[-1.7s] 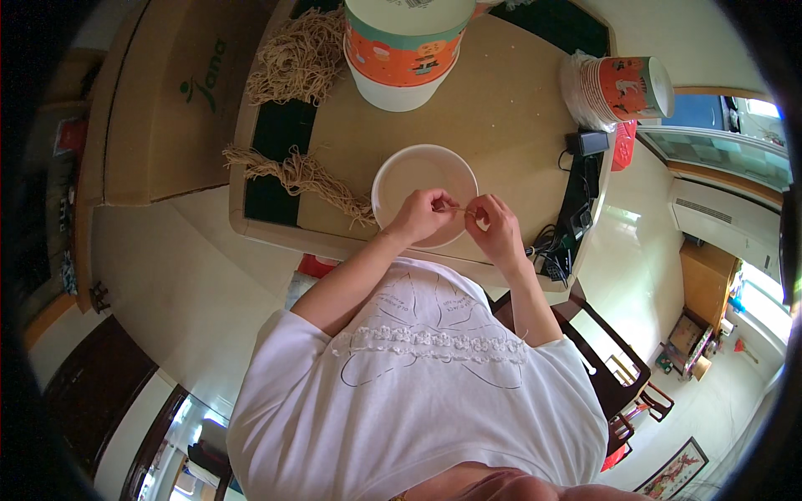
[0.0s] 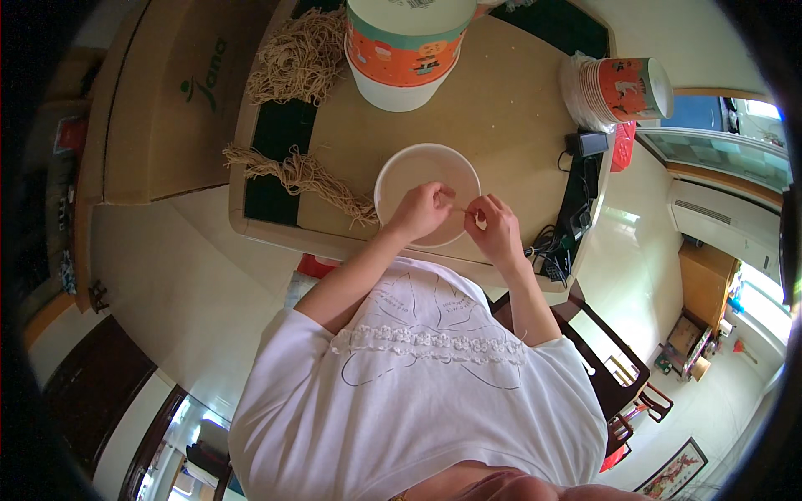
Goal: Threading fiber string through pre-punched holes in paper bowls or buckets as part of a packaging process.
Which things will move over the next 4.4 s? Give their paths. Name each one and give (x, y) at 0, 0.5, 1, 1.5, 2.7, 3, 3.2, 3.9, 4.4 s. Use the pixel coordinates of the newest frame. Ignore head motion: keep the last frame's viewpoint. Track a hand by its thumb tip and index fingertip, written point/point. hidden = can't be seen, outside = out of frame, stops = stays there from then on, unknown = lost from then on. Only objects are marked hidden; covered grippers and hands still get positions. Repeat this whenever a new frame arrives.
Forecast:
white paper bucket: (427, 195) (426, 195) (429, 195) (422, 201) (414, 199) (425, 194) (425, 197) (476, 154) (498, 162)
tan fiber string: (457, 209) (456, 205) (456, 208) (457, 208) (449, 209) (451, 204) (453, 208) (469, 192) (451, 179)
left hand: (451, 204)/(448, 199) (455, 207)/(451, 203) (452, 212)/(452, 207) (449, 206)/(446, 203) (437, 210)/(435, 204) (431, 204)/(429, 201) (443, 215)/(440, 211) (442, 258)/(445, 259) (442, 215)/(452, 213)
right hand: (472, 216)/(474, 212) (472, 216)/(474, 212) (473, 216)/(475, 212) (467, 219)/(470, 205) (452, 221)/(468, 205) (460, 213)/(476, 197) (465, 201)/(480, 185) (506, 120)/(502, 114) (454, 239)/(438, 247)

